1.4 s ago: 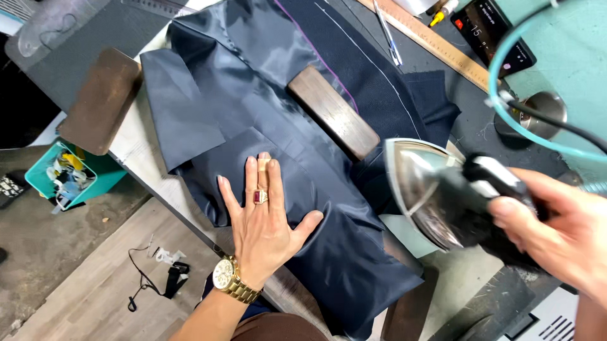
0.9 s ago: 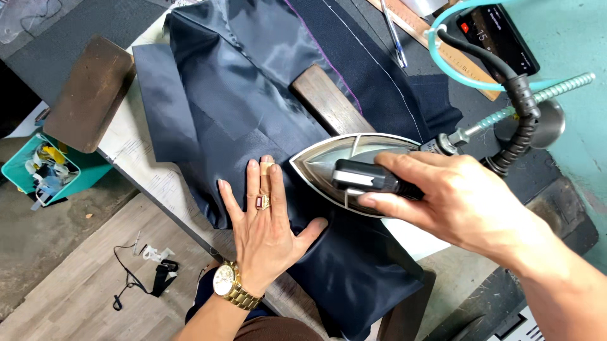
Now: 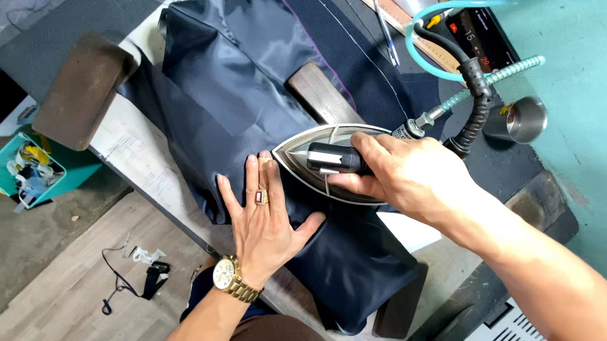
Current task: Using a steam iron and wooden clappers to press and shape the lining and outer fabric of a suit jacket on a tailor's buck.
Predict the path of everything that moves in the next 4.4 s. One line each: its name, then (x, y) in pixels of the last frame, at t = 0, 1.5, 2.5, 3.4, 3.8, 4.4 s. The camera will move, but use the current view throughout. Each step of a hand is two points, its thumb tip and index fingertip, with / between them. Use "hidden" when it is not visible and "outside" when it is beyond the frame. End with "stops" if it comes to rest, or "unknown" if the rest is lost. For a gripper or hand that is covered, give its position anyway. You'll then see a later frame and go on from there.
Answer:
steam iron with black handle: (343, 163) (525, 259) (525, 259) (535, 242) (412, 179) (282, 123)
wide dark wooden clapper: (402, 303) (410, 289) (355, 98) (371, 97) stops
left hand: (322, 214)/(271, 163) (325, 220)/(275, 168) (267, 181)/(253, 156) (250, 171)/(251, 145) (251, 186)/(229, 146) (253, 186)/(212, 141)
right hand: (335, 185)/(367, 153) (398, 305)/(422, 290) (351, 141)/(362, 116) (573, 237)/(560, 267) (461, 190)/(465, 172) (263, 133)/(315, 117)

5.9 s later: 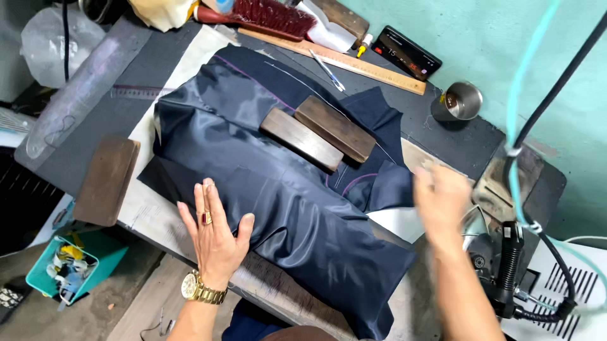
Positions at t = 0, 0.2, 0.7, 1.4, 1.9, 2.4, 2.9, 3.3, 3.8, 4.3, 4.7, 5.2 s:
navy suit jacket with satin lining: (285, 180) (285, 180) (285, 180) (285, 180) (285, 180) (285, 180) (285, 180) (294, 188) (301, 173) (298, 173) (287, 175) (287, 175)
narrow wooden clapper: (302, 139) (302, 139) (302, 139) (282, 127) (293, 121) (431, 340) outside stops
wide dark wooden clapper: (335, 128) (327, 122) (274, 178) (243, 162) (155, 150) (100, 146) (87, 139) stops
dark oblong tailor's buck: hidden hidden hidden hidden hidden hidden hidden hidden hidden (349, 304) outside (257, 305)
left hand: (250, 215)/(210, 187) (250, 216)/(211, 188) (247, 215)/(204, 189) (225, 196)/(225, 175) (140, 193)/(104, 159) (99, 187)/(65, 146) (199, 218)/(219, 227) (180, 221)/(193, 214) (203, 242)/(205, 213) (237, 280)/(236, 280) outside/(155, 331) (230, 283)/(230, 280)
right hand: (423, 170)/(430, 164) (334, 139)/(353, 139) (266, 196)/(267, 171) (287, 127)/(284, 125) (299, 155)/(303, 135) (408, 336)/outside (382, 331)/(390, 322) (379, 335)/outside (426, 334)/(421, 319) (432, 327)/(408, 302) outside outside

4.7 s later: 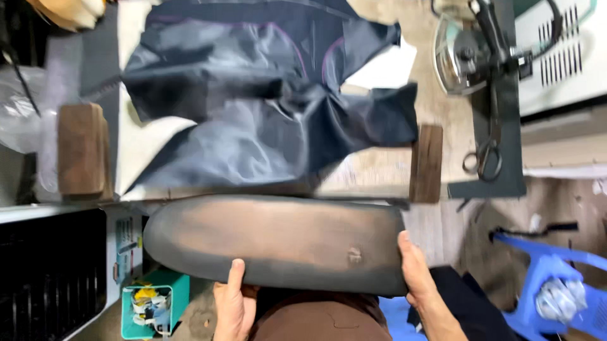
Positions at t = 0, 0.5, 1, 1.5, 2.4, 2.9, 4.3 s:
navy suit jacket with satin lining: (270, 85) (270, 85) (270, 85) (270, 85) (261, 14) (278, 28) (270, 75)
narrow wooden clapper: (427, 163) (427, 163) (426, 161) (440, 145) stops
dark oblong tailor's buck: (277, 244) (310, 216) hidden hidden hidden hidden hidden
left hand: (240, 260)/(234, 250) (278, 214)/(277, 214) (319, 242)/(320, 244) (201, 138)/(216, 149) outside (158, 85)/(149, 85) (170, 24)/(159, 26)
right hand: (402, 231)/(380, 240) (379, 222)/(375, 224) (422, 186)/(434, 174) (386, 95)/(387, 87) outside (363, 95)/(373, 85) (327, 33)/(322, 10)

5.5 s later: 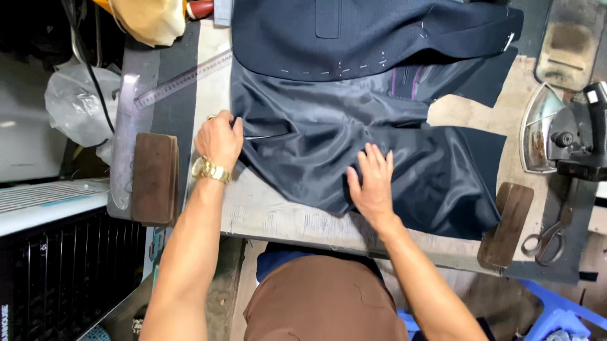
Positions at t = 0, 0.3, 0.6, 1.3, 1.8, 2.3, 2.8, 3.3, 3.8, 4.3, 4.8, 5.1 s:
navy suit jacket with satin lining: (360, 109) (359, 116) (364, 110) (363, 116) (359, 113) (362, 117) (362, 113) (358, 115) (356, 113) (358, 116) (351, 118) (351, 118)
wide dark wooden clapper: (153, 177) (153, 177) (153, 177) (153, 177) (153, 177) (153, 177) (153, 177) (153, 177) (153, 177) (153, 177) (152, 174) (276, 176)
left hand: (242, 123)/(233, 124) (226, 152)/(217, 147) (207, 192)/(215, 184) (258, 188)/(250, 190) (225, 159)/(210, 162) (202, 168)/(194, 157) (225, 153)/(207, 140) (214, 170)/(203, 159) (243, 194)/(220, 176) (212, 198)/(198, 184) (177, 194)/(144, 180) (279, 201)/(267, 183)
right hand: (350, 170)/(362, 154) (359, 177)/(373, 161) (364, 182)/(381, 167) (367, 181)/(385, 168) (384, 186)/(399, 173) (385, 188)/(399, 176) (400, 190)/(414, 179) (423, 198)/(441, 188) (430, 194)/(447, 184) (434, 189)/(451, 179) (436, 192)/(451, 182) (430, 192)/(445, 182)

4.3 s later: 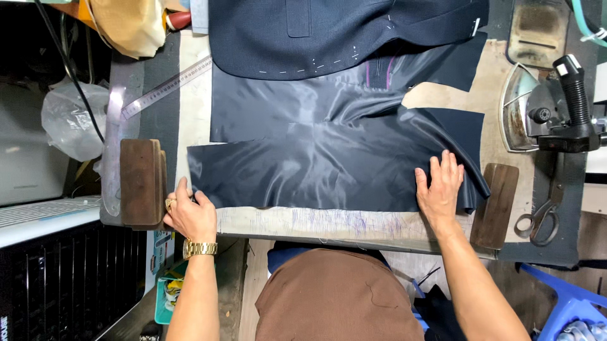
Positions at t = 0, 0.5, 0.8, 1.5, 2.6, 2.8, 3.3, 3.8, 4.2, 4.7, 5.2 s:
steam iron with black handle: (544, 110) (544, 110) (544, 110) (544, 110) (519, 159) (386, 183) (254, 199) (328, 250) (385, 189) (305, 152) (353, 237)
wide dark wooden clapper: (139, 182) (139, 174) (257, 168) (285, 144) (198, 119) (238, 138) (221, 131) (292, 146) (318, 189) (241, 155) (294, 150)
left hand: (198, 194)/(184, 180) (163, 191)/(129, 177) (262, 189)/(247, 171) (290, 168)/(280, 147) (213, 146)/(195, 126) (235, 161)/(230, 139) (218, 154)/(215, 132) (284, 171)/(287, 149) (301, 209)/(306, 194) (249, 179)/(235, 161) (291, 174)/(288, 154)
right hand: (417, 170)/(433, 158) (419, 172)/(433, 161) (414, 173)/(427, 161) (563, 100)/(596, 83) (548, 157)/(545, 163) (398, 173)/(405, 173) (227, 228)/(255, 219) (319, 262)/(337, 251) (375, 208)/(386, 193) (287, 178)/(304, 160) (338, 257)/(354, 249)

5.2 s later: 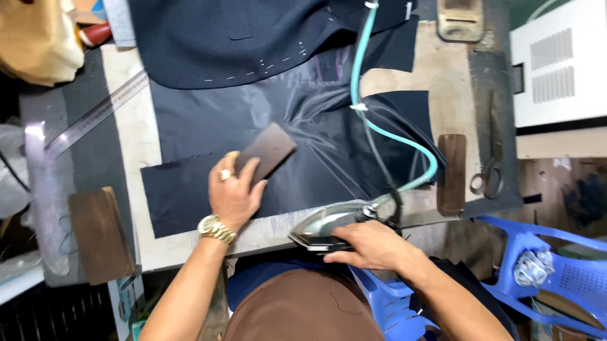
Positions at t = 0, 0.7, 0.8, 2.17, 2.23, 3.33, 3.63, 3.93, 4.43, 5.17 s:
steam iron with black handle: (340, 230) (318, 157) (292, 151) (478, 81) (486, 78) (498, 72) (498, 72) (498, 72) (498, 72) (491, 71)
narrow wooden clapper: (451, 173) (451, 173) (451, 173) (451, 173) (451, 173) (451, 173) (468, 156) (464, 151) (340, 197) (435, 191)
wide dark wooden clapper: (263, 156) (247, 213) (219, 203) (112, 242) (108, 239) (122, 252) (105, 233) (142, 204) (218, 178) (218, 178)
left hand: (264, 181)/(257, 161) (251, 239)/(242, 223) (230, 228)/(215, 215) (147, 252)/(119, 253) (133, 253)/(105, 253) (238, 170)/(228, 149) (129, 246)/(83, 246) (164, 221)/(141, 208) (329, 218)/(340, 196) (426, 206)/(435, 188)
right hand: (329, 254)/(342, 241) (306, 174)/(322, 159) (281, 172)/(304, 157) unknown

